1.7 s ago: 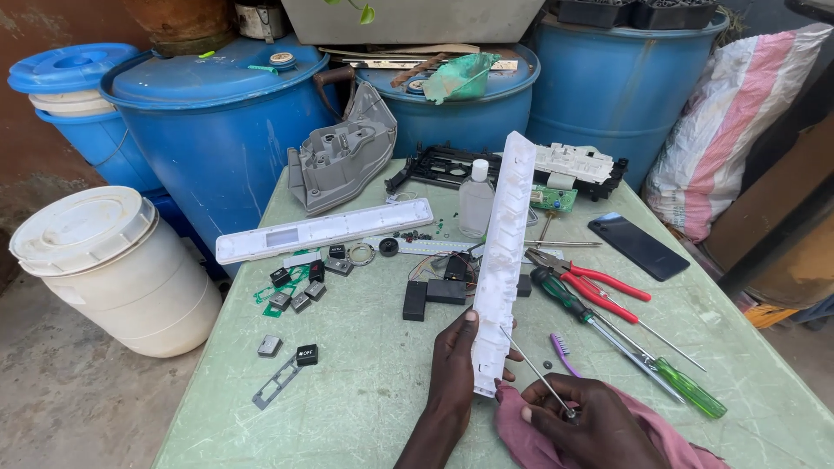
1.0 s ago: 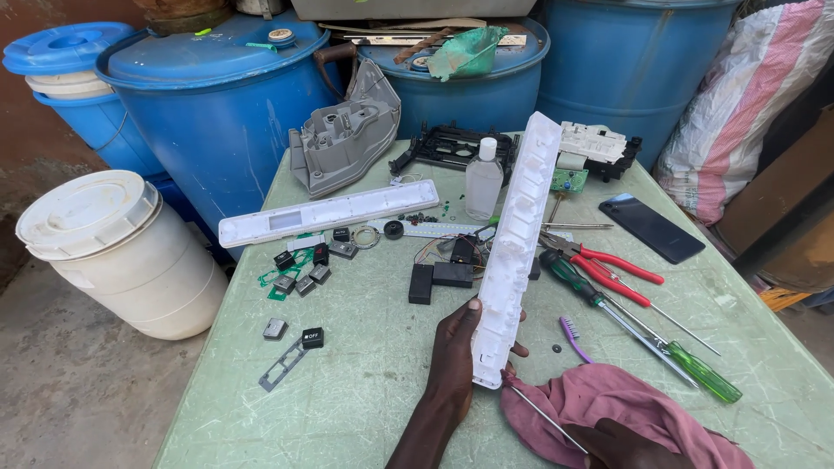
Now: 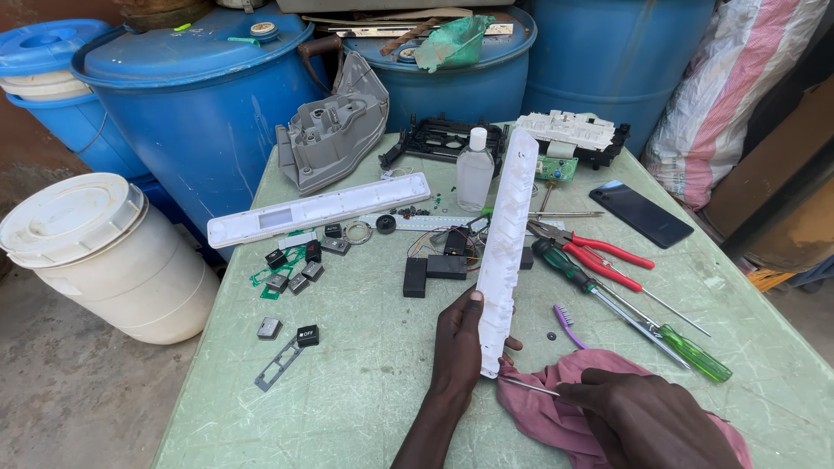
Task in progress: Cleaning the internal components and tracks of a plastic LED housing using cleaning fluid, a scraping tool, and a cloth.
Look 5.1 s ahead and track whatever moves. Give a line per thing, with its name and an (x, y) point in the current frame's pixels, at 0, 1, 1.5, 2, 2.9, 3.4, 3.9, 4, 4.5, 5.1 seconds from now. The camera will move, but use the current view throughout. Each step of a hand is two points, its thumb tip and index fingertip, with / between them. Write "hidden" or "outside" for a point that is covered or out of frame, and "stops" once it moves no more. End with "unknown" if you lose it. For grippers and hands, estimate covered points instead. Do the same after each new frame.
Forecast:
white ribbed LED housing back shell: (507, 250) (485, 230) (495, 236) (502, 234) (556, 234) (575, 240) (577, 234) (581, 236) (574, 230) (575, 218)
thin clear-handled screwdriver: (558, 393) (552, 327) (562, 359) (566, 408) (541, 402) (548, 397) (548, 406) (547, 395) (544, 403) (549, 403)
pink cloth: (612, 404) (639, 416) (632, 412) (620, 401) (636, 406) (647, 422) (650, 425) (647, 421) (641, 425) (642, 413)
left hand: (479, 293)/(500, 282) (459, 289)/(493, 281) (468, 293)/(500, 289) (472, 295)/(504, 288) (501, 304)/(520, 292) (512, 310)/(529, 299) (514, 312)/(527, 296) (519, 311)/(530, 298) stops
right hand: (592, 409)/(547, 400) (530, 357)/(537, 360) (545, 378)/(539, 371) (597, 437)/(581, 424) (572, 441)/(545, 402) (577, 423)/(549, 403) (563, 419)/(540, 399) (568, 413)/(538, 387) (568, 429)/(545, 406) (575, 427)/(542, 407)

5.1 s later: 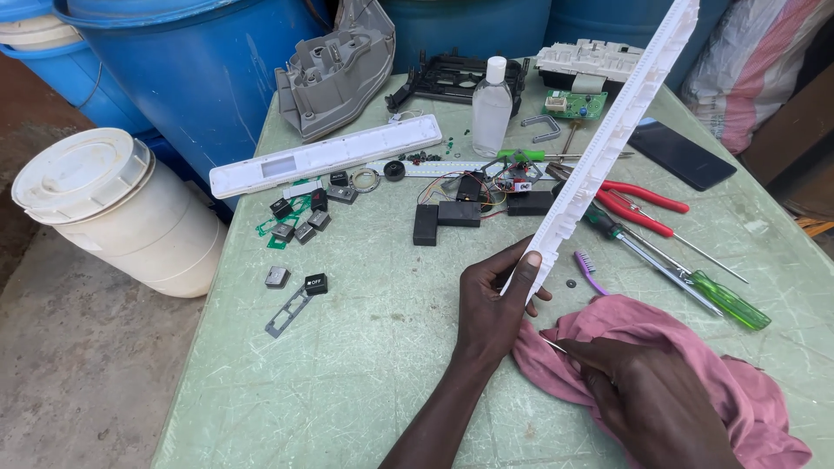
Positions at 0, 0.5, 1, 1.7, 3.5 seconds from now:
white ribbed LED housing back shell: (602, 146) (542, 152) (530, 167) (585, 177) (582, 155)
pink cloth: (665, 358) (653, 346) (655, 348) (659, 357) hidden
left hand: (536, 255)/(545, 234) (485, 235)/(520, 229) (478, 234)/(509, 229) (518, 253)/(533, 244) (517, 247)/(527, 239)
right hand: (590, 372)/(556, 353) (591, 380)/(563, 354) (601, 377)/(576, 350) (583, 376)/(552, 334) unknown

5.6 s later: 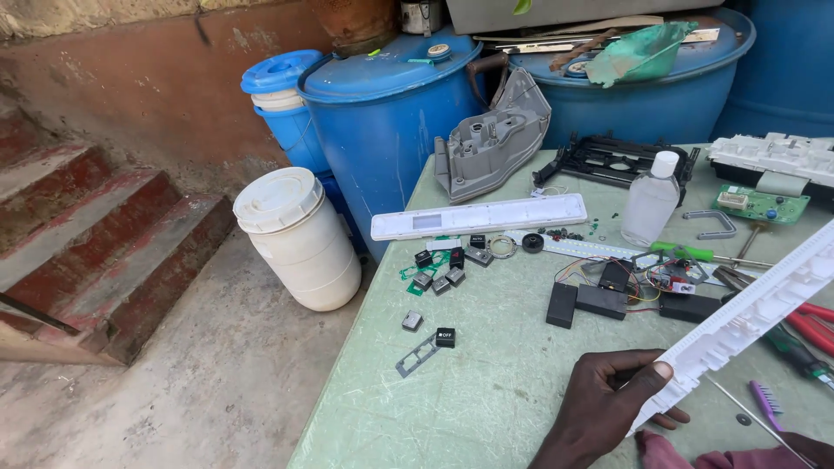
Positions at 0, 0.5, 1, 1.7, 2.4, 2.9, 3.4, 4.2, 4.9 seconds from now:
white ribbed LED housing back shell: (749, 313) (604, 265) (433, 213) (523, 210) (534, 269) (493, 289) (481, 239) (480, 201) (473, 214)
white LED housing front frame with window: (480, 216) (480, 216) (480, 216) (480, 216) (480, 216) (480, 216) (480, 216) (480, 216) (459, 222)
left hand: (671, 366)/(684, 361) (506, 341)/(542, 347) (397, 314)/(439, 290) (480, 347)/(434, 287) (443, 332)/(435, 312) (455, 261)/(456, 248) (435, 235)/(431, 225) (355, 244)/(340, 236) (363, 247)/(354, 237)

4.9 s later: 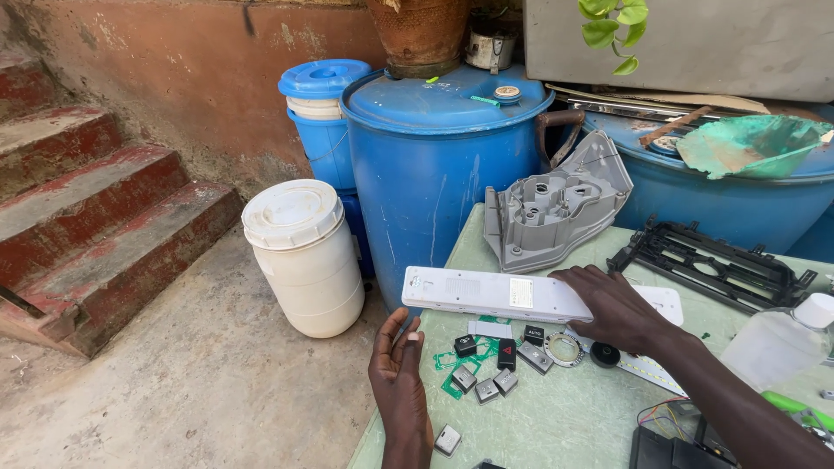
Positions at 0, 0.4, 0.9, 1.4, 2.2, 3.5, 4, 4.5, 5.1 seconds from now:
white ribbed LED housing back shell: (541, 297) (547, 280) (577, 357) (592, 415) (592, 413) (609, 444) (625, 462) (642, 448) outside
white LED housing front frame with window: (534, 313) (541, 293) (576, 416) (485, 447) (515, 447) outside (613, 468) (625, 459) (753, 433)
left hand: (418, 333)/(403, 310) (413, 330)/(399, 308) (441, 331)/(421, 296) (420, 331)/(420, 359) (457, 340)/(444, 313) (524, 361)/(513, 343) (534, 358)/(548, 338) (582, 382)/(550, 342) (555, 388)/(619, 389)
right hand: (570, 326)/(552, 278) (574, 311)/(561, 256) (644, 419)/(625, 418) (647, 441)/outside outside/(626, 418) outside/(615, 442) outside/(616, 456) outside/(640, 439) outside/(791, 435)

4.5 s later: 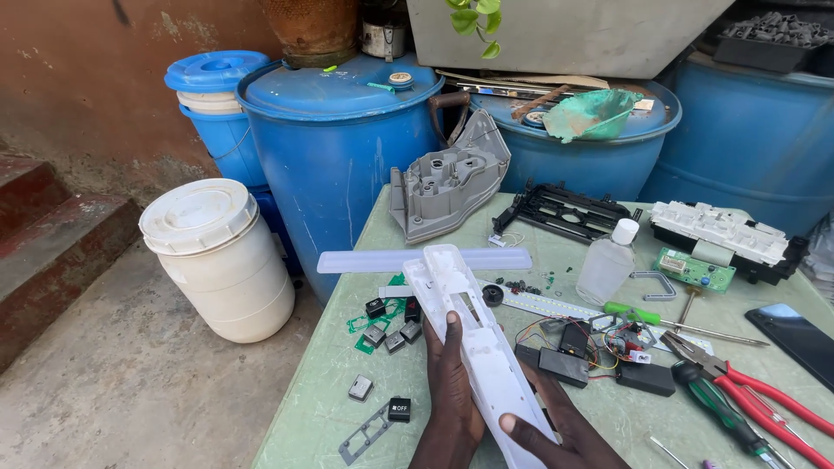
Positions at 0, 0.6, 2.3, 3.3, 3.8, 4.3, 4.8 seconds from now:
white ribbed LED housing back shell: (502, 358) (500, 386) (533, 410) outside outside outside outside
white LED housing front frame with window: (482, 365) (571, 327) (467, 261) stops
left hand: (451, 314)/(435, 291) (440, 328)/(492, 321) (495, 332)/(520, 309) (752, 441)/outside outside outside outside
right hand: (503, 420)/(502, 353) (585, 396)/(602, 327) outside outside outside outside outside

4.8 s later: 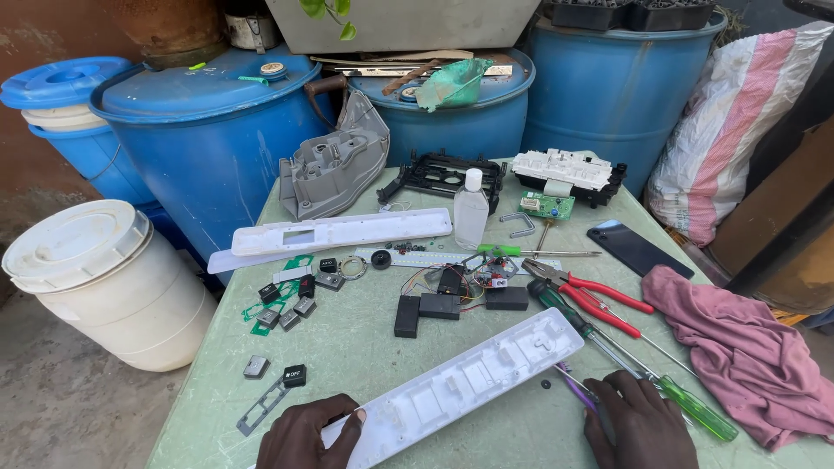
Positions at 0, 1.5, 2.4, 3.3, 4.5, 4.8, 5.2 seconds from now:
white ribbed LED housing back shell: (437, 397) (468, 421) stops
thin clear-handled screwdriver: (593, 395) (601, 316) (521, 315) stops
purple toothbrush: (581, 395) (592, 307) hidden hidden (549, 315) stops
grey rubber keypad membrane: (496, 267) (496, 267) (496, 267) (502, 259) (382, 307) (315, 335) (289, 358)
left hand: (358, 411)/(356, 428) (448, 391)/(448, 359) (471, 280)/(467, 268) (469, 270)/(473, 267) (386, 326)/(387, 299) (287, 343)/(288, 310) (261, 366)/(268, 340)
right hand: (587, 416)/(588, 382) (594, 317)/(593, 278) (518, 261)/(514, 254) (535, 246)/(536, 246) (397, 278)/(401, 292) (351, 329)/(355, 329) (337, 337)/(339, 339)

